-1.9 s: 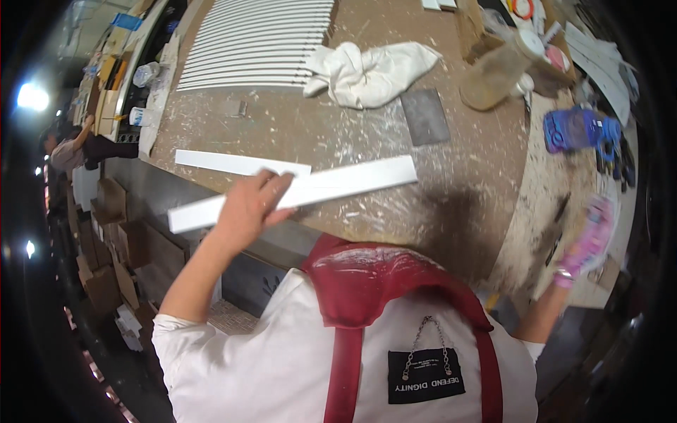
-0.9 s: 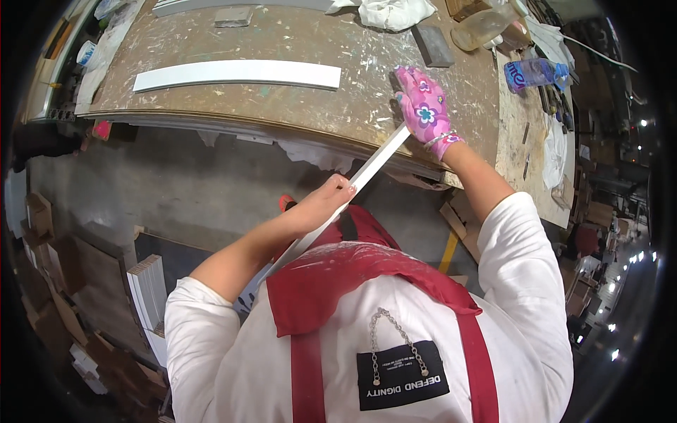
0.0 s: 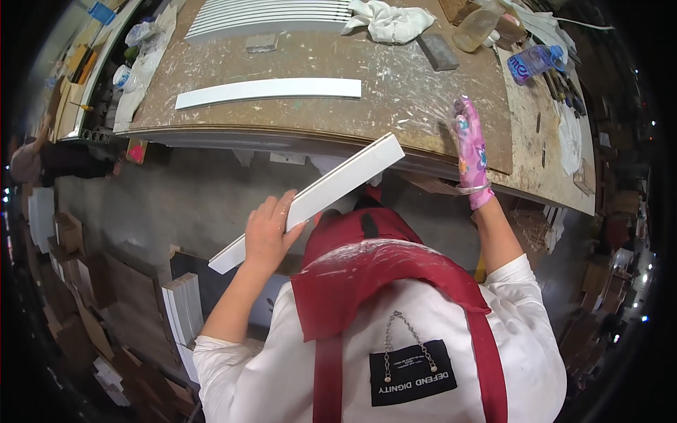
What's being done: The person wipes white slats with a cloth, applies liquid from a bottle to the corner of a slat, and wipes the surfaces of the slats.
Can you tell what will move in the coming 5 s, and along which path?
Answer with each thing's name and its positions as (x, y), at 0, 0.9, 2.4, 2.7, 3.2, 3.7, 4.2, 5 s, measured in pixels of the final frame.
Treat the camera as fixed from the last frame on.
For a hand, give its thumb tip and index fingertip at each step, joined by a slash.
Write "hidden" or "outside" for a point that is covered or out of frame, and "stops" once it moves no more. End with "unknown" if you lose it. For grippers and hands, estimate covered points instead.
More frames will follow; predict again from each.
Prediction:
long white slat: (305, 204) (331, 187) (321, 137) (321, 118) (340, 77) (353, 73) (353, 67) (334, 72)
white cloth: (391, 21) (389, 25) (479, 122) (419, 107) (465, 128) (449, 118) (456, 124) (480, 124)
left hand: (299, 226)/(292, 193) (337, 201)/(326, 170) (327, 150)/(328, 120) (329, 132)/(332, 103) (334, 87)/(351, 67) (368, 84)/(392, 73) (376, 84)/(394, 55) (351, 87)/(359, 68)
right hand: (459, 118)/(464, 100) (374, 32)/(379, 22) (477, 117)/(476, 113) (418, 111)/(420, 111) (467, 119)/(472, 106) (427, 109)/(433, 96) (444, 116)/(444, 106) (469, 112)/(478, 107)

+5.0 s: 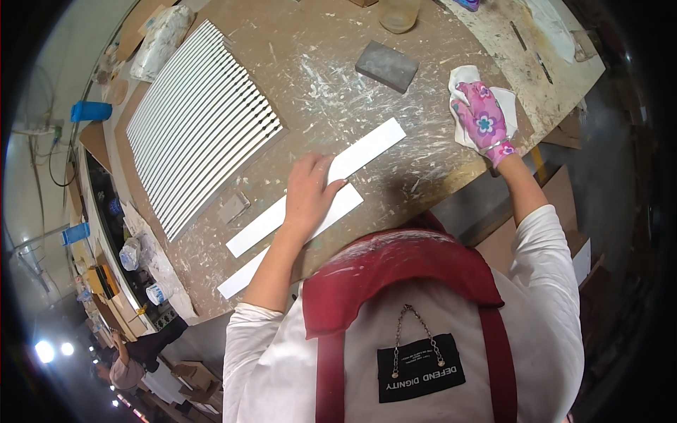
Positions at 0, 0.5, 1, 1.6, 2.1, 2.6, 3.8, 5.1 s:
gray sanding block: (386, 67) (386, 67) (386, 67) (386, 67) (386, 67) (386, 67) (386, 67) (414, 87)
left hand: (340, 183)/(331, 158) (329, 193)/(320, 168) (372, 169)/(362, 133) (378, 162)/(374, 128) (376, 162)/(367, 132) (378, 162)/(367, 135) (378, 163)/(365, 134) (341, 184)/(329, 163)
right hand: (459, 102)/(462, 87) (459, 101)/(460, 83) (461, 102)/(455, 86) (460, 104)/(455, 86) (405, 148)/(393, 115) (396, 148)/(381, 132) (396, 147)/(376, 127) (419, 111)/(414, 80)

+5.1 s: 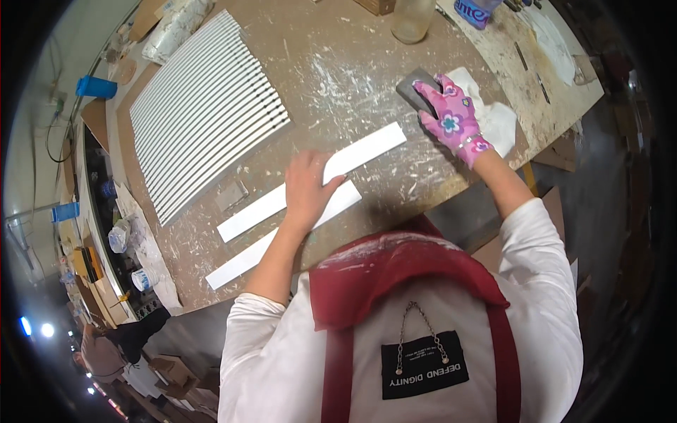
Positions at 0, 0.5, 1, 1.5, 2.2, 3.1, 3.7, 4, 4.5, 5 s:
gray sanding block: (420, 93) (379, 100) (395, 63) stops
small metal scraper blade: (544, 90) (540, 86) (537, 84) (534, 82) (412, 93) (385, 131) (382, 126) (384, 123) (381, 121) (431, 149)
left hand: (341, 180)/(331, 158) (335, 177)/(324, 155) (330, 184)/(322, 160) (335, 181)/(324, 156) (364, 176)/(357, 149) (315, 140)/(300, 129) (312, 142)/(297, 130) (312, 142)/(297, 130) (328, 150)/(307, 134) (362, 176)/(356, 154)
right hand: (422, 117)/(420, 87) (381, 123)/(370, 102) (534, 78)/(532, 82) (540, 88)/(538, 85) (422, 103)/(416, 103) (387, 133)/(371, 133) (383, 134)/(371, 139) (387, 129)/(371, 134) (381, 126)/(375, 127) (430, 149)/(420, 140)

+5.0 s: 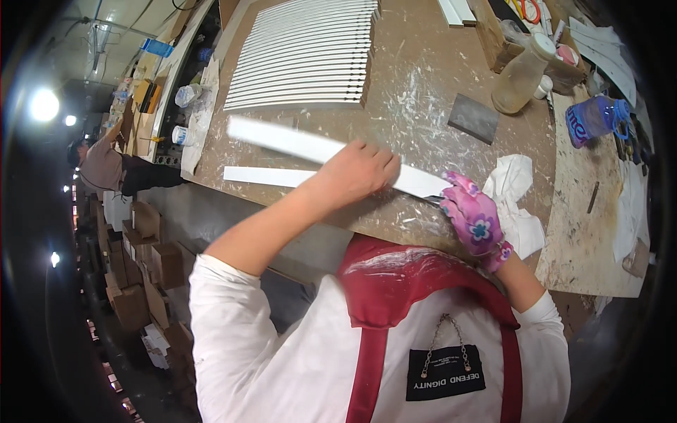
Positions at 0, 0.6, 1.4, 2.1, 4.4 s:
long white slat: (338, 157) (428, 139) (425, 143) (425, 144) hidden
small metal scraper blade: (438, 199) (450, 223) (431, 211) stops
left hand: (380, 182)/(387, 162) (415, 174)/(441, 178) (436, 156)/(453, 142) (437, 156)/(453, 143) unknown
right hand: (448, 204)/(446, 191) (455, 229)/(454, 222) (442, 216)/(437, 205) (439, 211)/(435, 208) (435, 212)/(437, 210)

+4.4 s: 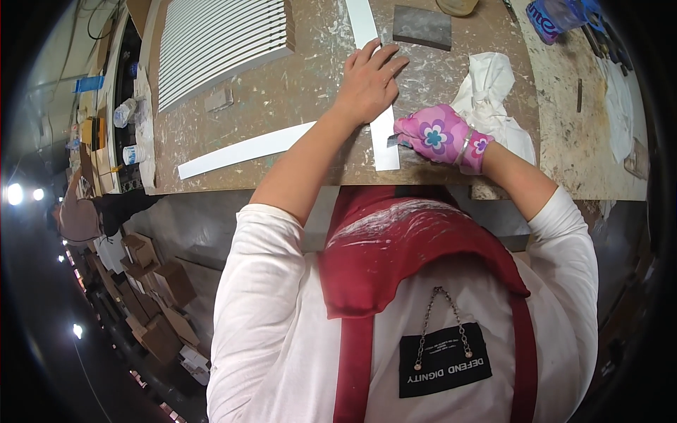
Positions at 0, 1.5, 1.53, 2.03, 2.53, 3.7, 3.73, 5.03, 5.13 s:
right hand: (406, 139)/(408, 136) (403, 148)/(406, 144) (403, 149)/(406, 143) (404, 144)/(407, 145) (404, 145)/(408, 143) (408, 147)/(413, 143) (408, 145)/(413, 142) (412, 154)/(395, 141) (411, 156)/(395, 143)

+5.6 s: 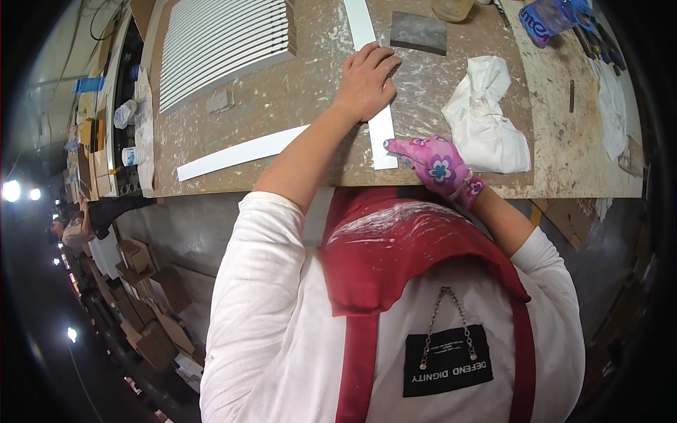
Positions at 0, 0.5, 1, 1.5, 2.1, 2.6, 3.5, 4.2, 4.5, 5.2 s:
small metal scraper blade: (397, 154) (401, 155) (401, 157) (401, 166) (400, 162) (399, 163) (407, 149) (407, 141) (406, 141) (400, 147)
right hand: (409, 157)/(392, 147) (411, 154)/(387, 143) (411, 157)/(386, 144) (410, 163)/(387, 153) (405, 165)/(386, 152) (403, 168)/(382, 155) (416, 143)/(387, 135) (416, 137)/(384, 131) (416, 137)/(385, 134) (409, 159)/(402, 133)

